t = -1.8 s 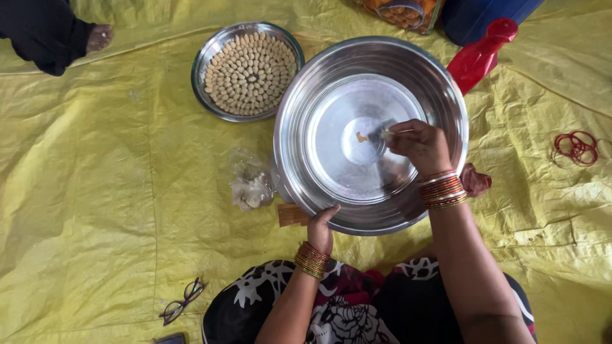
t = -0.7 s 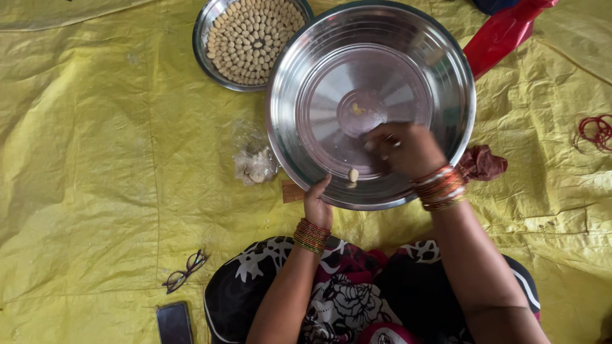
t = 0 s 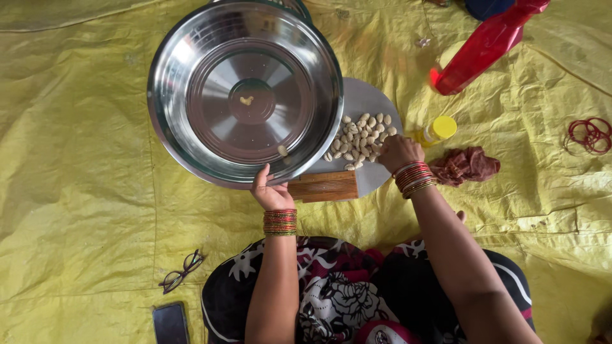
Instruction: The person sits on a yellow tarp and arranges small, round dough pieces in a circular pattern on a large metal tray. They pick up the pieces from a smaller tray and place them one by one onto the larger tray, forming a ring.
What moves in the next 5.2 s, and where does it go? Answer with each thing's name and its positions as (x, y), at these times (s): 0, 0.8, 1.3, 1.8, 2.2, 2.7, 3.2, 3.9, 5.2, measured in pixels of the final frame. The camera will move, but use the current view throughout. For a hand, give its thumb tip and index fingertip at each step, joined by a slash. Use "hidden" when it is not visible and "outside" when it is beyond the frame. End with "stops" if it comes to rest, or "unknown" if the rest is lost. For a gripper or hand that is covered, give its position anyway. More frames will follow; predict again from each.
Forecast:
large steel tray: (245, 94) (296, 92) (351, 100) (345, 100) (298, 94) (277, 93) (304, 95) (342, 101) (306, 95)
small oval dough piece: (282, 150) (309, 155) (340, 164) (337, 164) (312, 158) (300, 156) (314, 160) (330, 167) (315, 159)
small oval dough piece: hidden hidden (351, 163) (345, 163) (319, 157) (307, 153) (322, 158) (338, 170) (323, 158)
small oval dough piece: hidden hidden hidden hidden hidden hidden (370, 133) (346, 169) (331, 156)
left hand: (265, 165)/(265, 163) (289, 167)/(278, 162) (317, 170)/(309, 159) (314, 169)/(312, 160) (292, 167)/(279, 159) (278, 165)/(267, 158) (292, 167)/(279, 155) (306, 166)/(302, 160) (289, 163)/(285, 155)
right hand: (378, 156)/(384, 155) (404, 140)/(402, 135) (357, 165)/(352, 155) (356, 161)/(348, 154) (418, 106)/(416, 107) (376, 147)/(382, 143) (375, 131)/(373, 128) (350, 164)/(345, 161) (409, 108)/(409, 109)

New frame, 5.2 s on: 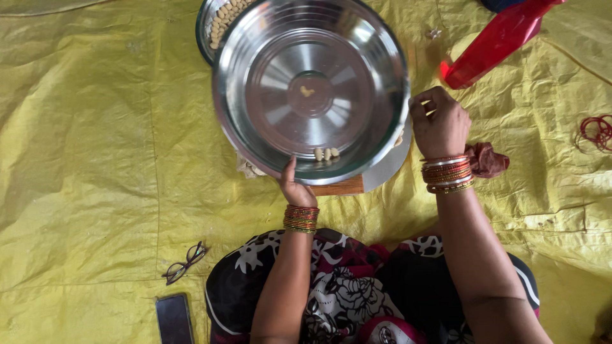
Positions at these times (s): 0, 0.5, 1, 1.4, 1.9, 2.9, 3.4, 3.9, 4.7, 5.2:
large steel tray: (311, 89) (264, 95) (285, 93) (323, 92) (326, 93) (303, 87) (292, 86) (325, 89) (329, 89) (287, 86)
small oval dough piece: (318, 154) (292, 148) (308, 150) (327, 154) (328, 156) (315, 149) (310, 147) (326, 152) (326, 154) (307, 145)
small oval dough piece: (327, 154) (301, 144) (316, 148) (335, 154) (337, 156) (323, 148) (318, 145) (334, 153) (334, 155) (314, 144)
small oval dough piece: (335, 152) (308, 140) (322, 144) (342, 152) (344, 154) (331, 146) (325, 142) (342, 151) (342, 154) (322, 141)
small oval dough piece: hidden hidden hidden (349, 143) (351, 149) (336, 142) (331, 137) (348, 148) (348, 151) (327, 137)
small oval dough piece: hidden hidden hidden hidden hidden hidden hidden (376, 133) (355, 148) (332, 133)
left hand: (293, 158)/(289, 149) (270, 157)/(268, 151) (286, 158)/(279, 153) (303, 159)/(292, 150) (305, 159)/(293, 150) (291, 158)/(286, 149) (286, 156)/(285, 153) (304, 160)/(293, 149) (301, 158)/(300, 149) (282, 155)/(284, 149)
right hand: (416, 103)/(416, 104) (364, 161)/(356, 149) (380, 139)/(382, 133) (355, 146)/(348, 135) (359, 148)/(351, 139) (395, 127)/(395, 127) (385, 146)/(388, 146) (382, 134)/(381, 125) (399, 114)/(391, 107) (386, 141)/(387, 133)

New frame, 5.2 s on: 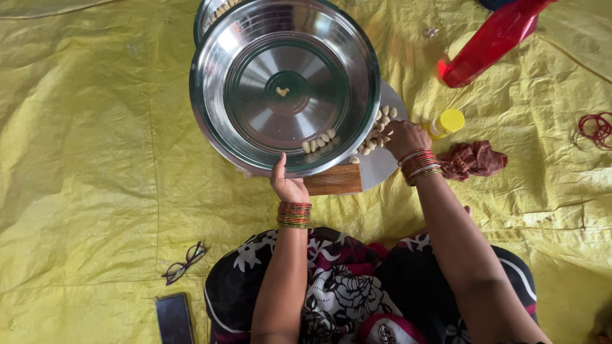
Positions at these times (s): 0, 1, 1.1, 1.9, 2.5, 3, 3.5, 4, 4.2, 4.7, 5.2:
large steel tray: (285, 88) (324, 90) (329, 90) (345, 97) (314, 90) (323, 90) (328, 93) (321, 90) (306, 88) (294, 89) (297, 88)
small oval dough piece: (306, 146) (324, 153) (326, 155) (333, 160) (319, 153) (323, 154) (325, 156) (321, 154) (315, 151) stops
small oval dough piece: (313, 145) (332, 154) (334, 156) (340, 162) (327, 153) (330, 155) (332, 157) (328, 154) (323, 151) (316, 149) (317, 150)
small oval dough piece: (320, 142) (339, 153) (341, 156) (347, 162) (334, 151) (338, 154) (339, 156) (336, 153) (330, 149) stops
small oval dough piece: (325, 138) (345, 150) (348, 153) (354, 160) (340, 149) (344, 151) (346, 155) (343, 151) (335, 146) (329, 142) (331, 144)
small oval dough piece: (331, 134) (353, 147) (355, 150) (361, 159) (348, 145) (351, 148) (352, 153) (349, 149) (342, 143) (335, 139) (336, 141)
small oval dough piece: hidden (369, 133) (366, 140) (369, 155) (356, 139) (358, 143) (359, 149) (356, 144) (348, 138) (340, 133) (342, 135)
left hand: (281, 156)/(283, 150) (301, 159)/(291, 148) (302, 159)/(293, 148) (307, 159)/(304, 150) (292, 159)/(293, 152) (299, 158)/(293, 149) (301, 157)/(292, 148) (295, 157)/(294, 149) (290, 158)/(284, 149) (283, 157)/(283, 150) (285, 157)/(286, 153)
right hand: (385, 142)/(386, 133) (378, 129)/(372, 125) (373, 137)/(365, 131) (370, 150)/(364, 145) (421, 103)/(415, 97) (369, 138)/(359, 130) (367, 147)/(362, 133) (392, 114)/(388, 113) (417, 111)/(415, 111) (390, 129)/(408, 127) (399, 128)/(404, 123)

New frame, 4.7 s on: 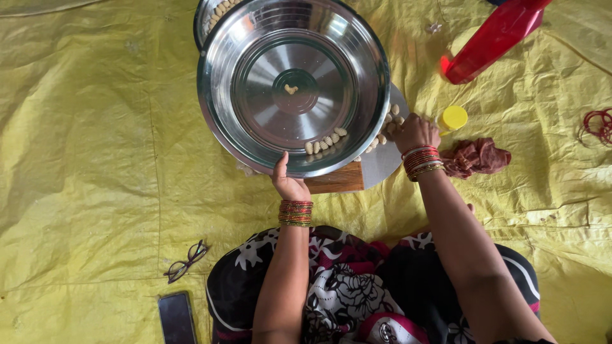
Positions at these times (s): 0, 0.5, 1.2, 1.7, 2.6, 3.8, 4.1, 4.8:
large steel tray: (294, 87) (297, 87) (308, 88) (341, 92) (350, 96) (295, 87) (301, 87) (307, 86)
small oval dough piece: (309, 148) (311, 149) (315, 151) (329, 156) (333, 159) (310, 147) (313, 148) (316, 149)
small oval dough piece: (317, 147) (317, 149) (323, 151) (336, 159) (339, 162) (317, 147) (320, 148) (322, 149)
small oval dough piece: (323, 145) (325, 146) (331, 149) (344, 159) (347, 164) (325, 144) (327, 146) (330, 148)
small oval dough piece: (329, 140) (331, 142) (336, 147) (350, 157) (353, 162) (330, 140) (333, 142) (336, 144)
small oval dough piece: (335, 138) (337, 139) (343, 144) (358, 156) (361, 162) (336, 136) (339, 140) (342, 141)
small oval dough piece: (340, 132) (342, 134) (349, 138) (365, 152) (369, 159) (342, 130) (345, 134) (349, 137)
small oval dough piece: hidden hidden (393, 110) (378, 136) (375, 155) (347, 125) (350, 129) (354, 131)
left hand: (283, 155)/(283, 149) (285, 155)/(286, 152) (292, 157)/(285, 148) (304, 158)/(293, 148) (306, 158)/(299, 149) (285, 154)/(283, 147) (289, 155)/(280, 146) (291, 154)/(280, 145)
right hand: (390, 127)/(408, 126) (399, 126)/(404, 121) (399, 113)/(395, 105) (385, 136)/(380, 131) (377, 146)/(374, 145) (392, 137)/(403, 133) (395, 137)/(400, 135) (407, 126)/(413, 120)

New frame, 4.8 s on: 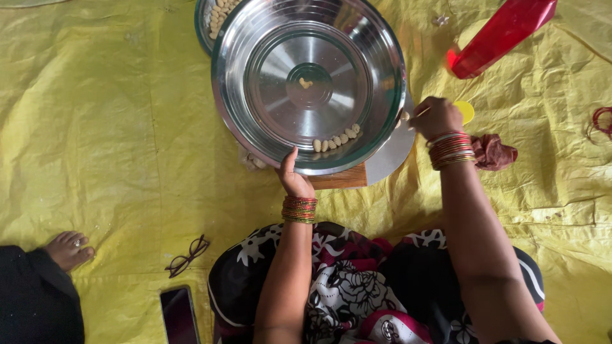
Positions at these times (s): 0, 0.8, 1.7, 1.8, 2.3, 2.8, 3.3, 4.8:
large steel tray: (309, 82) (357, 96) (301, 84) (298, 84) (309, 85) (345, 92) (345, 93) (300, 86)
small oval dough piece: (318, 145) (336, 158) (312, 147) (310, 146) (315, 148) (330, 156) (331, 156) (311, 148)
small oval dough piece: (324, 145) (342, 161) (319, 147) (317, 146) (323, 149) (337, 159) (337, 158) (319, 148)
small oval dough piece: (332, 144) (349, 163) (326, 145) (324, 144) (330, 147) (344, 160) (344, 159) (326, 146)
small oval dough piece: (338, 140) (356, 162) (332, 141) (330, 140) (336, 144) (351, 158) (351, 157) (331, 143)
small oval dough piece: (344, 138) (363, 162) (338, 138) (336, 138) (343, 141) (358, 157) (357, 157) (338, 140)
small oval dough piece: (351, 134) (371, 159) (345, 134) (342, 133) (350, 137) (365, 154) (366, 155) (344, 136)
small oval dough piece: (356, 128) (378, 156) (350, 129) (347, 127) (354, 132) (371, 151) (372, 152) (349, 131)
small oval dough piece: (405, 116) (384, 149) (352, 122) (350, 120) (357, 125) (375, 147) (375, 146) (352, 124)
small oval dough piece: hidden hidden hidden hidden hidden (382, 141) (382, 141) (355, 118)
left hand: (293, 150)/(282, 141) (310, 153)/(306, 146) (286, 153)/(277, 144) (285, 152)/(277, 144) (291, 153)/(281, 144) (305, 154)/(295, 147) (308, 155)/(295, 149) (287, 153)/(279, 146)
right hand: (409, 123)/(416, 117) (387, 145)/(380, 142) (409, 113)/(406, 110) (403, 117)/(403, 113) (418, 101)/(415, 98) (383, 136)/(381, 131) (386, 135)/(382, 132) (394, 129)/(398, 127)

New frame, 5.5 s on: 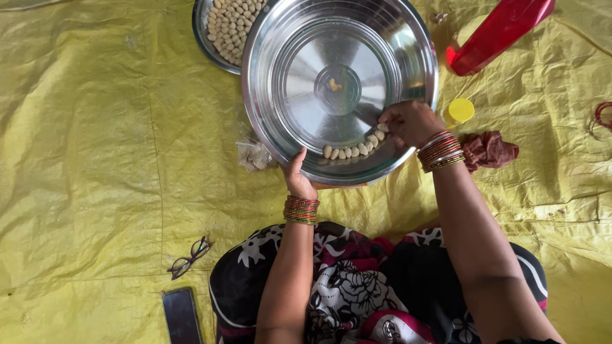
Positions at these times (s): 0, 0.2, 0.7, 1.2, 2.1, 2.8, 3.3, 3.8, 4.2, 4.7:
large steel tray: (339, 86) (340, 87) (294, 80) (294, 81) (341, 87) (296, 80) (300, 80) (313, 81) (340, 88) (339, 90)
small oval dough piece: (327, 151) (327, 151) (307, 143) (308, 143) (327, 151) (308, 143) (310, 144) (315, 146) (326, 152) (325, 152)
small oval dough piece: (334, 154) (334, 154) (315, 143) (316, 143) (334, 154) (316, 143) (318, 145) (322, 147) (332, 155) (331, 155)
small oval dough piece: (341, 154) (342, 154) (323, 141) (323, 141) (341, 154) (322, 142) (325, 143) (330, 146) (340, 155) (339, 156)
small oval dough piece: (348, 152) (347, 152) (328, 137) (328, 137) (348, 153) (328, 138) (331, 139) (335, 144) (346, 153) (345, 154)
small oval dough piece: (355, 152) (355, 152) (334, 134) (334, 135) (354, 153) (334, 135) (338, 137) (342, 142) (353, 154) (353, 154)
small oval dough piece: (363, 149) (363, 149) (340, 129) (341, 130) (362, 151) (341, 130) (343, 132) (348, 138) (360, 151) (360, 152)
small oval dough piece: (369, 146) (368, 146) (345, 124) (345, 124) (368, 147) (346, 125) (349, 127) (354, 133) (367, 148) (366, 148)
small oval dough piece: (373, 140) (372, 141) (347, 117) (348, 118) (373, 142) (348, 119) (351, 121) (357, 128) (371, 144) (370, 144)
small oval dough piece: (380, 135) (379, 137) (352, 111) (352, 111) (378, 137) (352, 112) (356, 115) (362, 122) (377, 139) (377, 140)
small oval dough piece: (383, 127) (383, 129) (353, 103) (353, 103) (382, 131) (354, 104) (358, 107) (365, 115) (382, 132) (381, 133)
small oval dough piece: hidden hidden hidden hidden (388, 124) (357, 95) (361, 98) (369, 106) (387, 124) (386, 126)
left hand: (302, 151)/(293, 142) (301, 150)/(294, 141) (283, 151)/(273, 142) (283, 150)/(273, 141) (303, 149)/(291, 140) (282, 148)/(276, 140) (285, 149)/(274, 139) (292, 150)/(279, 140) (302, 149)/(292, 139) (299, 148)/(294, 138)
right hand: (387, 125)/(381, 118) (388, 124)/(381, 117) (395, 117)/(396, 120) (379, 133)/(391, 128) (393, 122)/(389, 117) (408, 111)/(404, 94) (405, 111)/(402, 103) (420, 97)/(421, 90) (399, 115)/(389, 107) (418, 92)/(410, 87)

